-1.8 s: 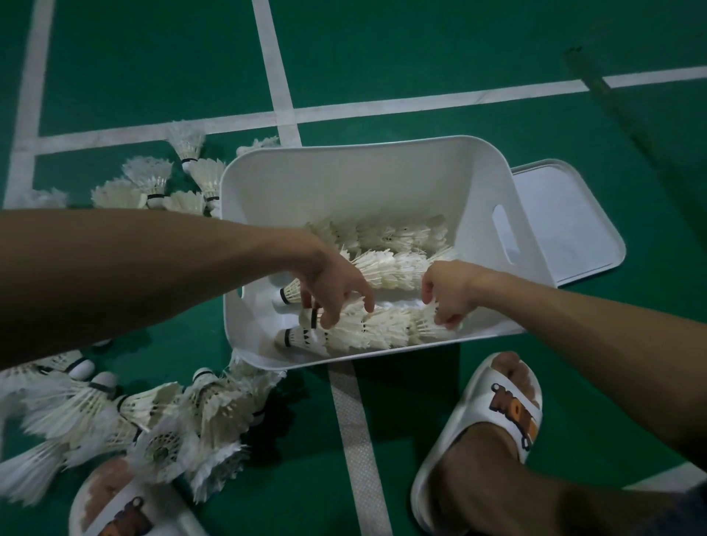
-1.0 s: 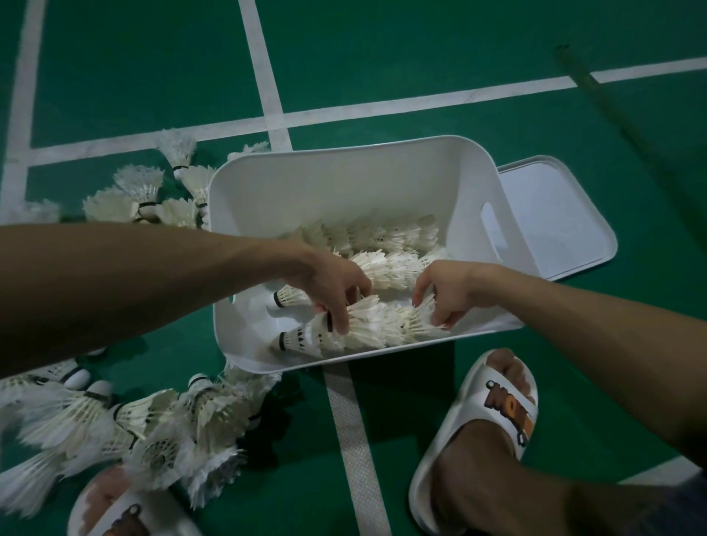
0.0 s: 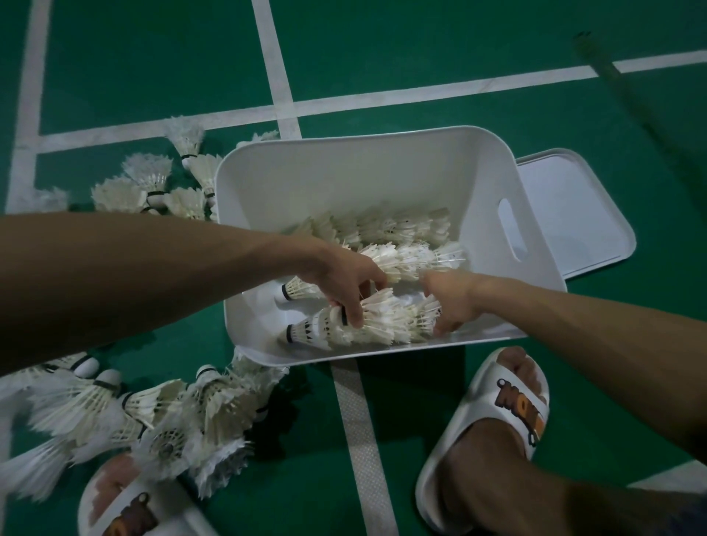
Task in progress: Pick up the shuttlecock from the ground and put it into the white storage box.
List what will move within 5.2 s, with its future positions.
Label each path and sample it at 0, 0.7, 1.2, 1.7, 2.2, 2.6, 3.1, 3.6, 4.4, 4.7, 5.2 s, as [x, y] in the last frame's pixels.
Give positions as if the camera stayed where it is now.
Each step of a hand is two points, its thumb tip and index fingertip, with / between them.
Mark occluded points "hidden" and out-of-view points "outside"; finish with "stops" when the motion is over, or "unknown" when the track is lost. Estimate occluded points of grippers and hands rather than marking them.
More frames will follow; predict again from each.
white feather shuttlecock with black band: [372, 311] [405, 286] [449, 275] [463, 289] [461, 282] [461, 282] [461, 285] [439, 305] [439, 308] stops
left hand: [362, 324]/[381, 297] [399, 300]/[415, 260] [440, 297]/[424, 266] [407, 335]/[442, 272] [401, 327]/[433, 288] [397, 326]/[426, 293] [393, 325]/[422, 294] [401, 326]/[428, 287] [336, 328]/[386, 293] [337, 324]/[379, 299] [369, 272]/[382, 256]
right hand: [432, 337]/[428, 297] [459, 299]/[445, 265] [456, 297]/[423, 234] [480, 298]/[451, 266] [478, 291]/[457, 265] [475, 293]/[461, 266] [478, 296]/[458, 270] [439, 324]/[433, 292] [460, 315]/[435, 282] [459, 316]/[432, 293] [448, 272]/[446, 256]

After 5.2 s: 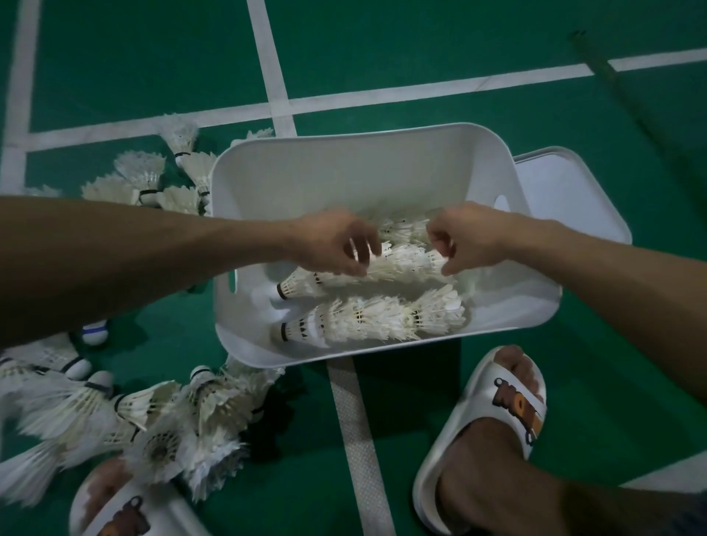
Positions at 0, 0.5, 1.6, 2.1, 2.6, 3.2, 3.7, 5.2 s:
row of nested white shuttlecocks: [370, 271] [367, 278] [350, 280] stops
white plastic shuttlecock with blue band: [94, 329] [94, 329] [94, 329] [94, 329] [94, 329] [103, 320] [83, 310] [150, 186]
white feather shuttlecock with black band: hidden hidden hidden hidden hidden [75, 287] hidden [126, 172]
cream feather shuttlecock with black band: hidden hidden hidden [138, 282] [138, 282] [138, 282] [131, 280] [268, 249]
white shuttlecock with black band: hidden hidden hidden [130, 253] [130, 253] [130, 253] [147, 261] [276, 227]
left hand: [367, 271]/[379, 255] [325, 273]/[379, 257] [320, 227]/[329, 207] [40, 287]/[34, 244] [105, 310]/[92, 252] [126, 330]/[111, 301] [101, 328]/[98, 289] [171, 219]/[164, 165]
right hand: [446, 271]/[444, 255] [425, 274]/[404, 249] [354, 230]/[354, 204] [63, 273]/[70, 242] [134, 281]/[92, 233] [194, 307]/[140, 253] [165, 282]/[145, 250] [275, 255]/[261, 209]

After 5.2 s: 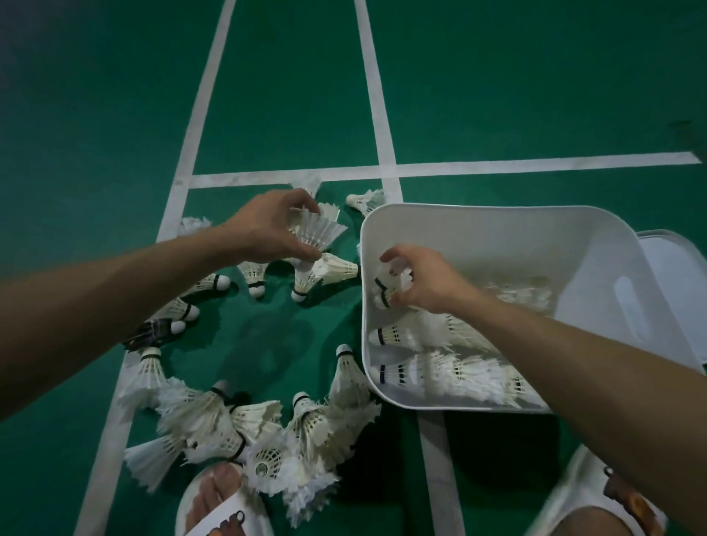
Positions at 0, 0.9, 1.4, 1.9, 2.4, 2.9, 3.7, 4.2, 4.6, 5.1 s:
white plastic shuttlecock with blue band: [317, 233] [337, 225] [347, 221] [357, 224] [347, 225] [347, 228] [350, 223] [426, 215] [460, 260] [449, 286]
white feather shuttlecock with black band: [295, 219] [314, 210] [322, 208] [331, 206] [326, 208] [321, 210] [325, 208] [361, 220] [387, 229] [419, 240]
cream feather shuttlecock with black band: [392, 295] [389, 302] [400, 298] [384, 298] [384, 298] [389, 305] [391, 298] [405, 306] stops
white shuttlecock with black band: [395, 276] [386, 282] [400, 279] [425, 255] [396, 280] hidden hidden [428, 297] hidden hidden
left hand: [321, 260]/[320, 216] [345, 251]/[342, 202] [353, 249]/[351, 199] [361, 251]/[360, 200] [355, 251]/[353, 203] [353, 253]/[351, 204] [355, 252]/[355, 201] [415, 249]/[433, 194] [451, 300]/[482, 231] [410, 263]/[429, 227]
right hand: [390, 300]/[381, 258] [384, 308]/[384, 271] [398, 304]/[397, 255] [413, 268]/[424, 236] [396, 297]/[393, 260] [389, 317]/[383, 260] [382, 308]/[400, 267] [447, 246]/[459, 206] [460, 288]/[466, 216] [441, 301]/[444, 269]

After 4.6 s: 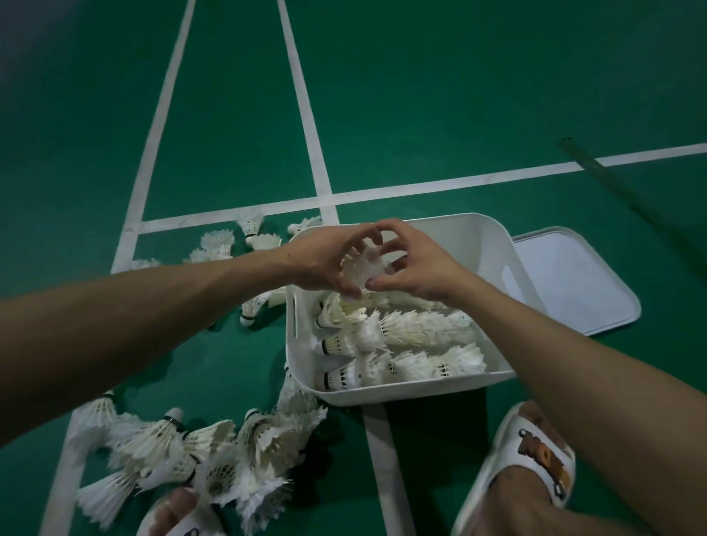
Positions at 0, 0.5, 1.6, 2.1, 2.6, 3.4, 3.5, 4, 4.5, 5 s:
white plastic shuttlecock with blue band: [363, 266] [373, 293] [358, 300] hidden hidden hidden hidden hidden hidden hidden
white feather shuttlecock with black band: [306, 249] [335, 255] [366, 259] [401, 276] [377, 297] [369, 300] stops
left hand: [362, 300]/[383, 241] [331, 275]/[344, 243] [388, 276]/[374, 236] [339, 325]/[364, 280] [344, 316]/[361, 280] [337, 314]/[363, 277] [337, 314]/[363, 278] [353, 304]/[368, 268] [235, 326]/[228, 308] [216, 437]/[228, 401]
right hand: [366, 289]/[366, 230] [367, 306]/[368, 278] [359, 298]/[364, 222] [393, 292]/[392, 255] [378, 307]/[388, 266] [379, 316]/[383, 277] [379, 321]/[384, 280] [386, 310]/[391, 275] [214, 355]/[222, 325] [243, 401]/[252, 375]

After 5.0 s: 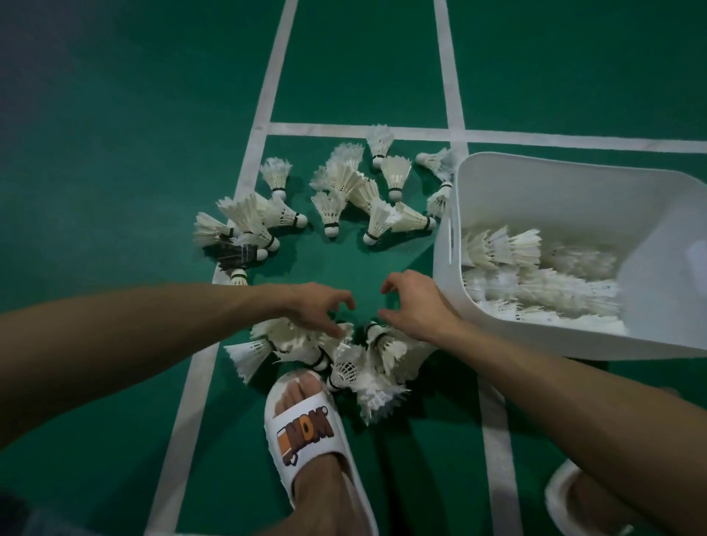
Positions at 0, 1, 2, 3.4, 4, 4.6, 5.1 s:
white feather shuttlecock with dark band: hidden [398, 306] [379, 289] [588, 153] [557, 250] [538, 249] [545, 247]
cream feather shuttlecock with black band: hidden [343, 325] [351, 290] [536, 161] [520, 242] [521, 239] [567, 241]
white feather shuttlecock with black band: hidden [298, 324] [322, 297] [479, 168] [483, 227] [484, 227] [525, 229]
left hand: [344, 335]/[350, 307] [344, 334]/[337, 314] [346, 283]/[354, 276] [520, 164]/[530, 147] [520, 230]/[517, 230] [523, 227]/[521, 228] [567, 229]/[558, 228]
right hand: [376, 310]/[382, 289] [386, 314]/[389, 284] [364, 291]/[368, 260] [556, 170]/[574, 130] [552, 257]/[551, 239] [541, 269]/[544, 239] [589, 253]/[585, 188]

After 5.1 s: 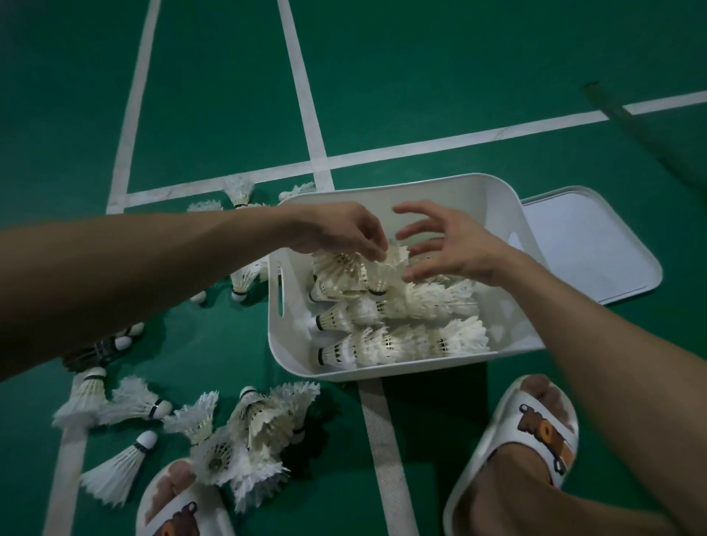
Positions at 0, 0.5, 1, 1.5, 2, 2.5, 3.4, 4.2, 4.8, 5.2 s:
cream feather shuttlecock with black band: [382, 270] [441, 258] [419, 260] [401, 266] [405, 270] [405, 270] [405, 270] hidden hidden hidden
white feather shuttlecock with black band: [337, 269] [351, 265] [341, 267] [348, 260] [389, 242] [452, 239] [441, 270] [423, 266] [405, 282] [388, 296]
left hand: [385, 255]/[386, 252] [391, 254]/[404, 233] [370, 258]/[376, 253] [374, 261]/[383, 237] [406, 250]/[402, 232] [410, 276]/[418, 226] [354, 295]/[402, 235] [353, 296]/[399, 249] [207, 303]/[203, 280] [209, 403]/[208, 366]
right hand: [402, 277]/[393, 210] [434, 274]/[428, 218] [412, 281]/[427, 239] [404, 286]/[410, 249] [417, 268]/[427, 231] [450, 269]/[441, 231] [441, 291]/[446, 252] [432, 283]/[432, 239] [229, 325]/[236, 287] [187, 404]/[188, 367]

